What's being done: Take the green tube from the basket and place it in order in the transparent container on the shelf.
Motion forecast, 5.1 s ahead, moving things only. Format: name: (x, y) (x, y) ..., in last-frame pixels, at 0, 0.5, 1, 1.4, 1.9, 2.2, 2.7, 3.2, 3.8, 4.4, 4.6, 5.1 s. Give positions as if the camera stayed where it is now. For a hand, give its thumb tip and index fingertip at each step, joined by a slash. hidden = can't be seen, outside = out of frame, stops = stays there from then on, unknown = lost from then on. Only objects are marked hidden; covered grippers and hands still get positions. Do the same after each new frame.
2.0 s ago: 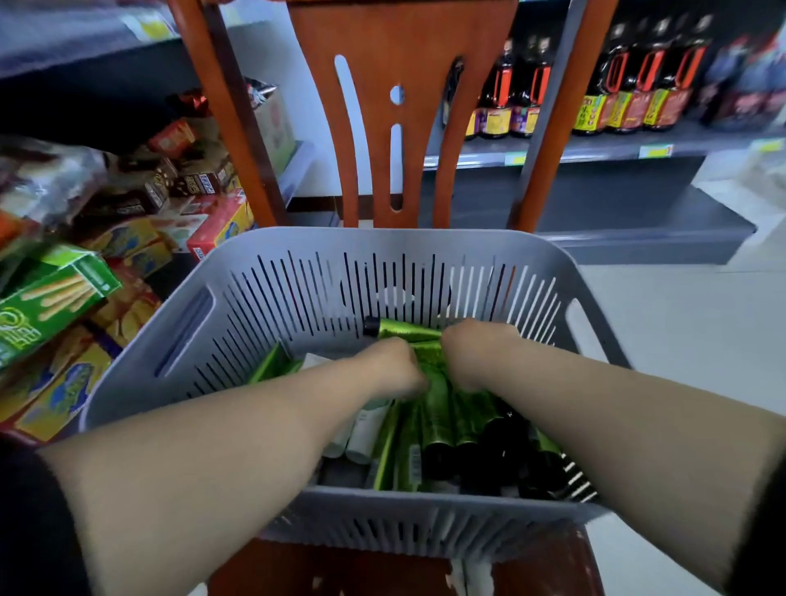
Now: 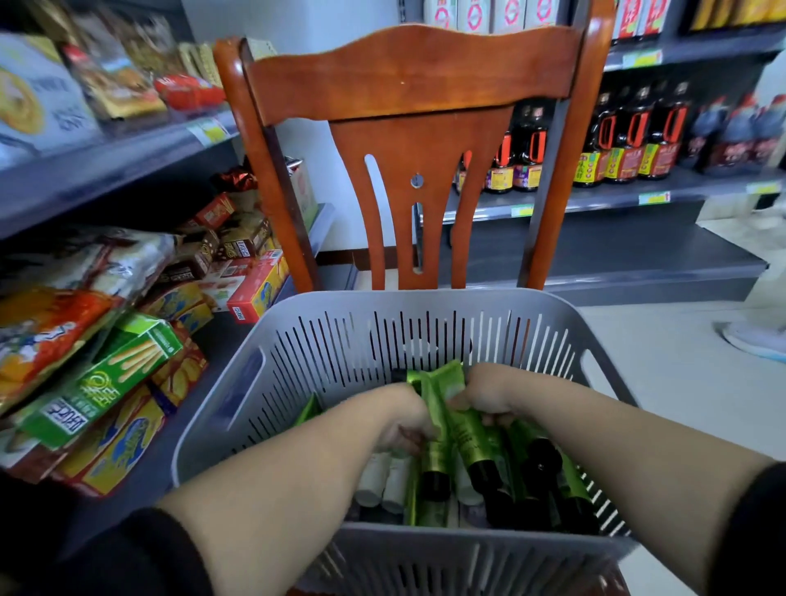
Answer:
green hand cream tube: (435, 436) (287, 351) hidden hidden hidden hidden hidden hidden hidden hidden hidden hidden
green hand cream tube: (467, 428) (339, 346) hidden hidden hidden hidden hidden hidden hidden hidden hidden hidden
left hand: (437, 436)/(437, 429) (290, 364)/(295, 341) unknown
right hand: (447, 402)/(461, 410) (322, 310)/(314, 318) unknown

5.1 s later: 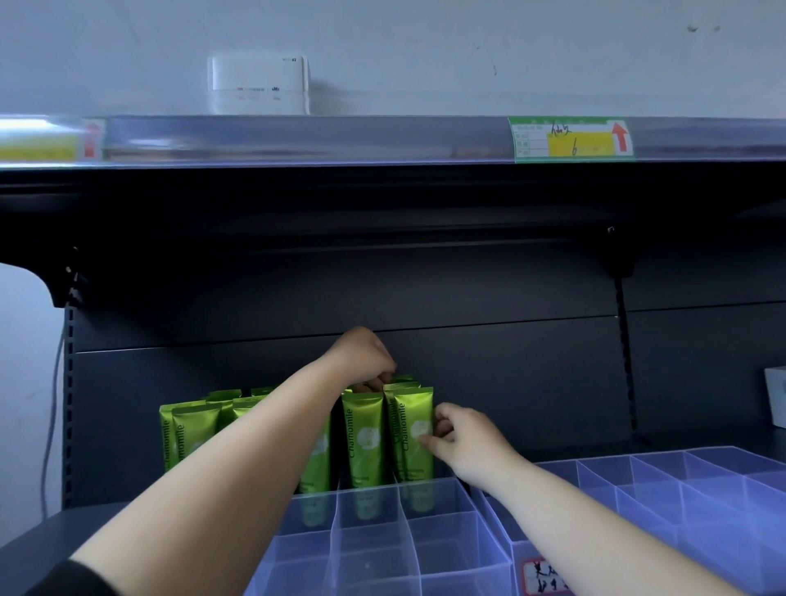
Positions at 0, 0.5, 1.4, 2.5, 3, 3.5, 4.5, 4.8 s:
left hand: (390, 368)/(394, 374) (406, 333)/(414, 343) outside unknown
right hand: (413, 433)/(425, 431) (499, 357)/(500, 344) unknown

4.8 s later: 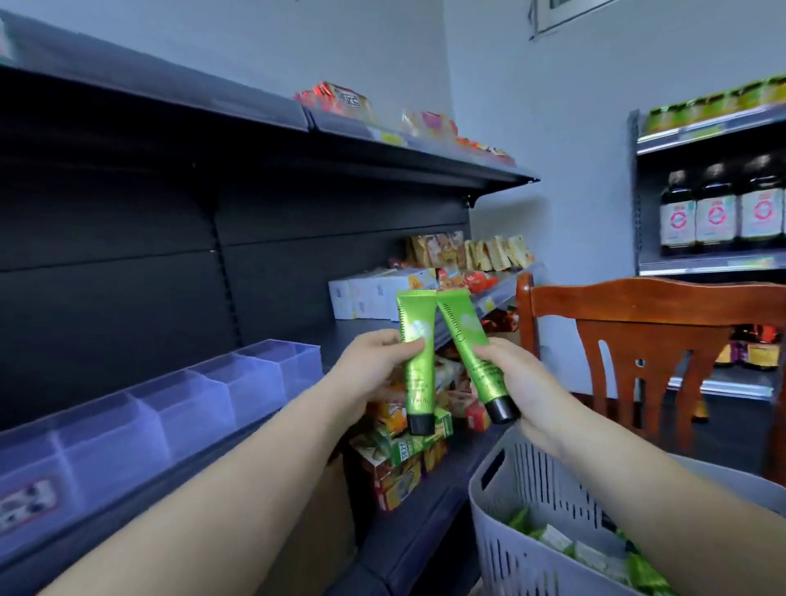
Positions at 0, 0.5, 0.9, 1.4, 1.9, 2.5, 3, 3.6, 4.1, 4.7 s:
green hand cream tube: (419, 360) (153, 324) outside hidden hidden outside outside outside outside outside
green hand cream tube: (475, 354) (221, 317) outside hidden hidden hidden hidden hidden hidden hidden
left hand: (426, 342)/(425, 352) (145, 303)/(154, 314) outside unknown
right hand: (469, 347)/(460, 353) (214, 316)/(211, 314) outside unknown

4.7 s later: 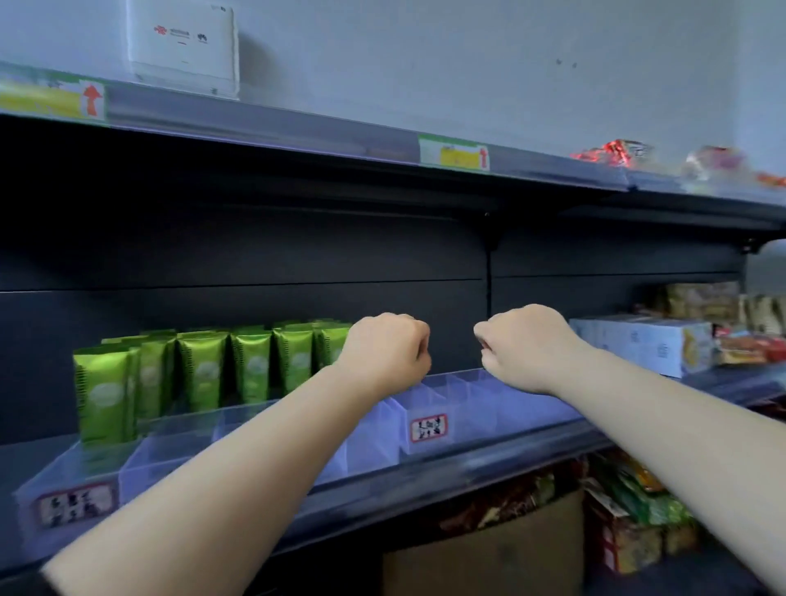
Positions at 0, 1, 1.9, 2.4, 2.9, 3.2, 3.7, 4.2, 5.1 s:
green hand cream tube: hidden hidden outside outside outside outside outside outside (636, 365)
green hand cream tube: hidden hidden outside outside outside outside outside outside (674, 384)
left hand: (422, 339)/(420, 342) outside outside outside outside outside outside outside (613, 318)/(610, 325)
right hand: (484, 337)/(491, 342) outside outside outside outside outside outside outside (669, 318)/(659, 323)

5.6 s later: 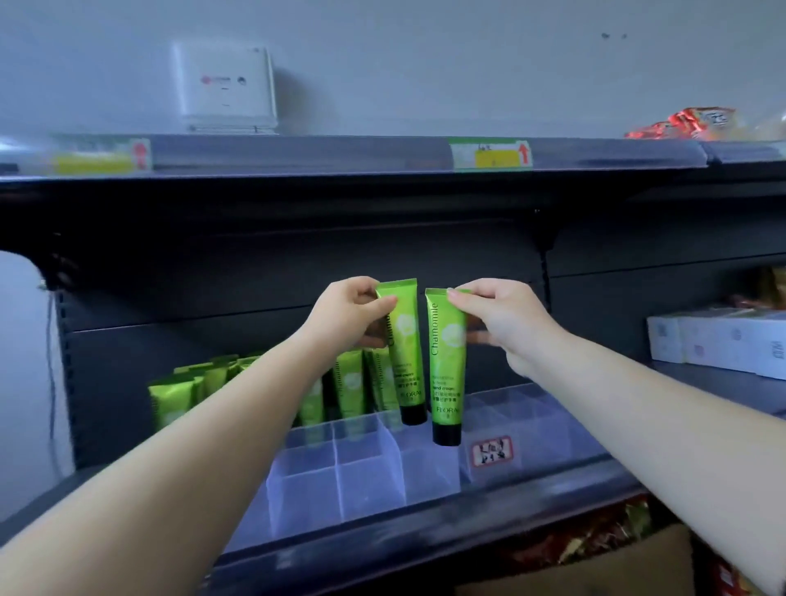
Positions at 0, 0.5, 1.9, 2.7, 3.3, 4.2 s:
green hand cream tube: (404, 350) (249, 356) (224, 413) (220, 422) (219, 421) hidden
green hand cream tube: (447, 365) (287, 368) (245, 424) (237, 430) (242, 427) hidden
left hand: (396, 298)/(392, 293) (249, 306)/(242, 307) (236, 366)/(231, 364) (216, 370)/(237, 366) (213, 333)/(223, 341) (646, 412)/(644, 426)
right hand: (446, 293)/(441, 299) (290, 300)/(288, 304) (246, 369)/(246, 367) (237, 371)/(236, 370) (262, 344)/(265, 349) (750, 421)/(750, 418)

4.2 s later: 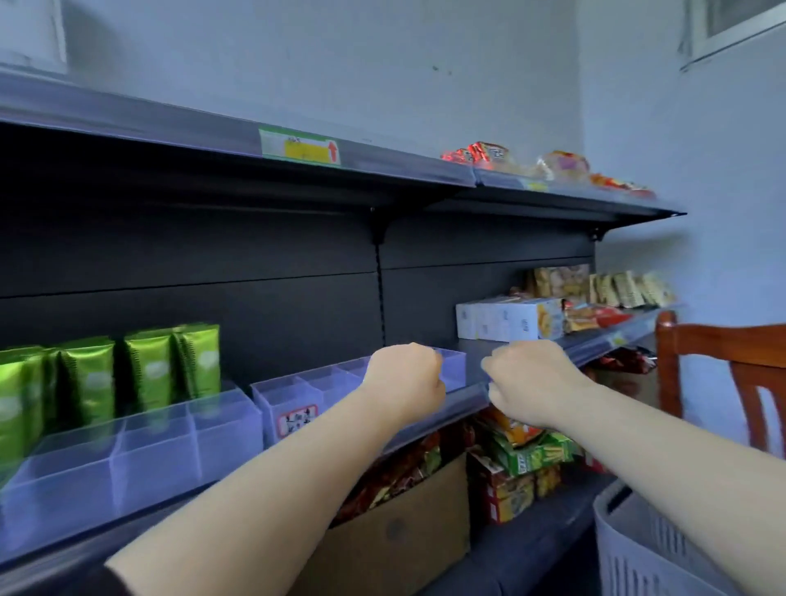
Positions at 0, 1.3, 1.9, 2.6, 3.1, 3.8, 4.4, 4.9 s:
green hand cream tube: hidden outside outside outside (723, 500) (554, 361) (293, 300) (79, 283)
green hand cream tube: hidden outside outside outside outside (603, 374) (359, 315) (188, 309)
left hand: (423, 370)/(419, 380) outside outside outside (699, 490)/(693, 494) (534, 383)/(543, 383) (303, 322)/(306, 315) (99, 278)/(107, 290)
right hand: (483, 369)/(486, 368) outside outside outside outside (598, 369)/(586, 367) (347, 297)/(339, 303) (165, 299)/(156, 300)

